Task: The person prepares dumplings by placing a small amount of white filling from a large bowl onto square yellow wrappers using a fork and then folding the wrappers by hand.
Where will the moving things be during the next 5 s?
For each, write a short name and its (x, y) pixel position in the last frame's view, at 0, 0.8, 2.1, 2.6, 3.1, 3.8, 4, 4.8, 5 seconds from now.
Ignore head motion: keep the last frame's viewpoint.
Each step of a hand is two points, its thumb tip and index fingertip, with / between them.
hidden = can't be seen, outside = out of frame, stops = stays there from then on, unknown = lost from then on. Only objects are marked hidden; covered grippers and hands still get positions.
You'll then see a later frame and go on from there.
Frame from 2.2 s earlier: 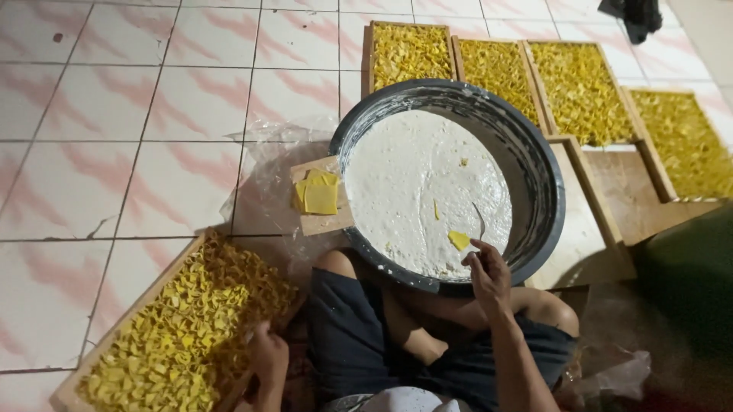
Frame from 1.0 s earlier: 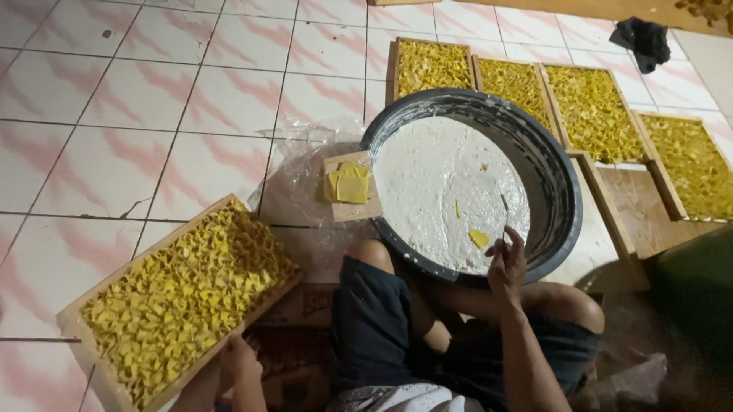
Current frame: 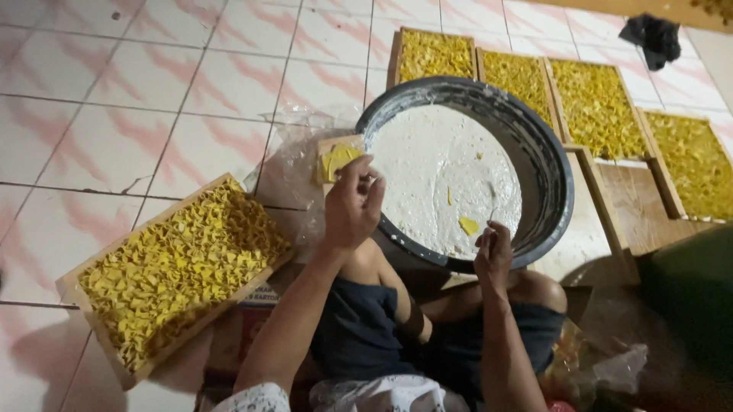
metal fork: (491, 209) (456, 246) (444, 239) (448, 222) (452, 240) (418, 228) (449, 232) (477, 224) (470, 244)
left hand: (381, 180)/(372, 159) (408, 189)/(405, 171) stops
right hand: (491, 229)/(490, 222) (470, 249)/(468, 249) (461, 239)/(456, 243) (465, 238)/(465, 234) (472, 246)/(471, 251) (432, 232)/(435, 240) (476, 233)/(479, 240) (495, 234)/(497, 241) (492, 249)/(496, 251)

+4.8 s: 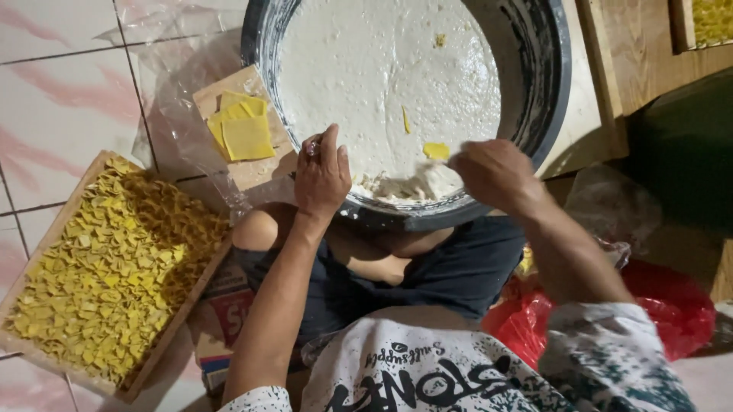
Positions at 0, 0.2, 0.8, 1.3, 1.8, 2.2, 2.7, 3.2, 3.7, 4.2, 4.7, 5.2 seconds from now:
metal fork: (444, 167) (438, 189) (381, 172) (388, 190) (404, 185) (407, 178) (377, 161) (365, 154) (410, 174) (433, 175) (428, 179) (417, 194)
right hand: (468, 179)/(471, 186) (466, 192)/(471, 192) (402, 179)/(403, 180) (412, 194)/(414, 196) (431, 184)/(434, 190) (426, 164)/(436, 174) (401, 156)/(409, 165) (388, 162)/(392, 167) (434, 190)/(429, 186) (461, 178)/(459, 181) (443, 190)/(450, 200) (444, 201)/(445, 208)

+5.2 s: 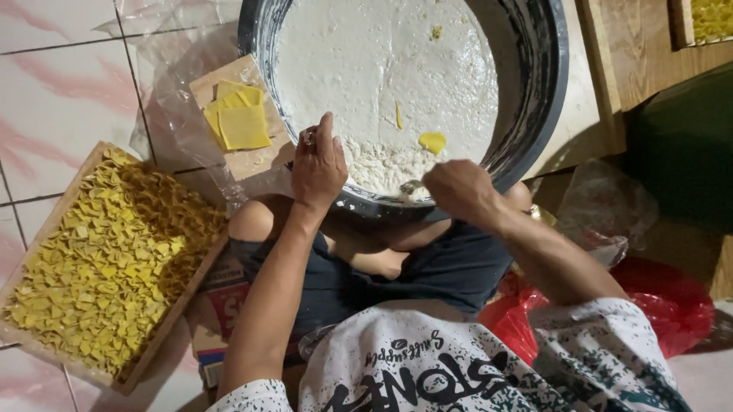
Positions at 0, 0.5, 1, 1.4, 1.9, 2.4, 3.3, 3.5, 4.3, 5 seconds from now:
metal fork: (416, 185) (437, 191) (427, 153) (450, 144) (456, 123) (432, 151) (417, 168) (413, 176) (409, 176) (447, 179)
left hand: (336, 139)/(329, 114) (339, 139)/(333, 114) (339, 138)/(331, 113) (338, 140)/(332, 114) (338, 140)/(331, 116) (339, 140)/(333, 116) (339, 142)/(336, 129) stops
right hand: (442, 192)/(444, 199) (459, 192)/(462, 201) (442, 152)/(432, 152) (473, 164)/(475, 171) (489, 140)/(490, 153) (438, 146)/(438, 147) (424, 154)/(421, 155) (413, 174)/(411, 175) (418, 168)/(415, 174) (464, 178)/(461, 173)

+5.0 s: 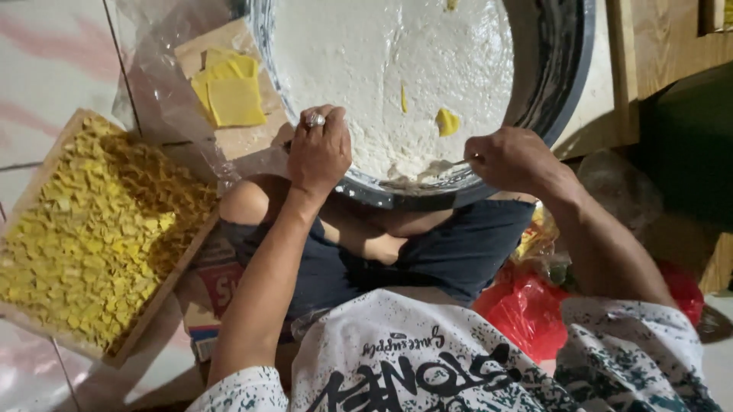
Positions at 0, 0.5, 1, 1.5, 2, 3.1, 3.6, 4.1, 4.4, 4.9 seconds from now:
metal fork: (454, 165) (447, 158) (423, 152) (418, 164) (422, 142) (373, 170) (406, 156) (434, 168) (355, 162) (462, 132)
right hand: (472, 165)/(470, 159) (474, 167)/(485, 171) (437, 159)/(446, 169) (447, 169)/(461, 178) (453, 153)/(463, 164) (392, 183)/(396, 186) (441, 160)/(445, 170) (466, 162)/(472, 175) (376, 172)/(383, 177) (491, 123)/(503, 137)

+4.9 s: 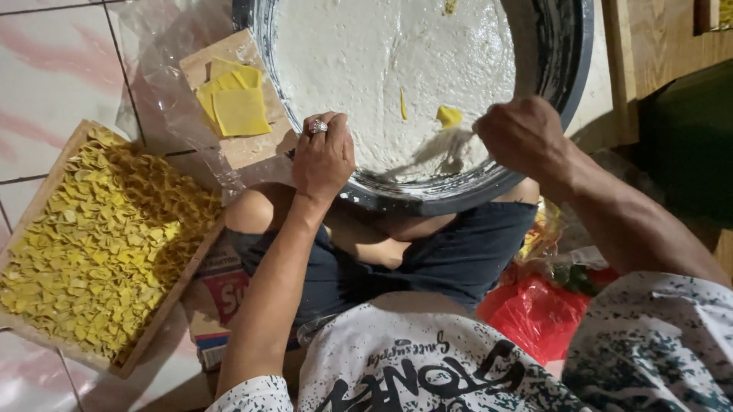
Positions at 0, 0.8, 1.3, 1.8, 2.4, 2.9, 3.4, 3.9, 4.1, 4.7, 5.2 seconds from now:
metal fork: (465, 136) (407, 143) (424, 119) (403, 129) (431, 168) (452, 164) (462, 139) (432, 159) (450, 176) (422, 176) (453, 162)
right hand: (494, 127)/(506, 140) (439, 153)/(434, 154) (452, 129)/(451, 132) (430, 140)/(425, 144) (457, 183)/(455, 187) (484, 184)/(477, 179) (501, 164)/(503, 173) (455, 171)/(463, 178) (478, 184)/(485, 186) (447, 178)/(444, 181) (476, 156)/(467, 155)

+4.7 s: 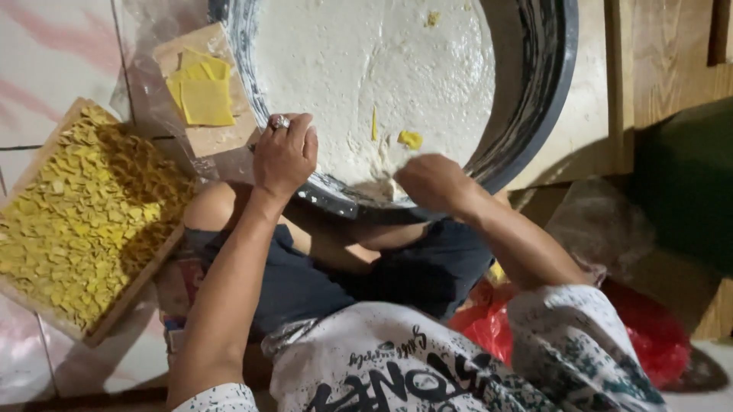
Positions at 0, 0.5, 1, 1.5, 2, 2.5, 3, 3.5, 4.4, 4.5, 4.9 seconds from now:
metal fork: (391, 183) (421, 173) (401, 149) (396, 184) (404, 180) (387, 151) (400, 186) (407, 180) (388, 150) (382, 176) (387, 173)
square yellow wrapper: (206, 102) (206, 102) (206, 102) (206, 102) (206, 102) (189, 92) (186, 105) (192, 98) (198, 97) (195, 101) (216, 119)
left hand: (312, 127)/(310, 117) (320, 127)/(310, 119) (321, 131)/(309, 125) (205, 122)/(232, 96) (221, 130)/(213, 120) (196, 111)/(205, 133) (152, 113)/(170, 94) (192, 109)/(156, 83) (184, 105)/(190, 101) (170, 107)/(172, 96) (208, 124)/(191, 109)
right hand: (414, 188)/(412, 191) (443, 169)/(436, 167) (433, 146)/(415, 147) (428, 179)/(410, 185) (440, 162)/(415, 172) (415, 151)/(393, 149) (438, 195)/(424, 197) (444, 179)/(422, 176) (413, 160)/(402, 161) (409, 184)/(399, 186) (418, 192)/(402, 189)

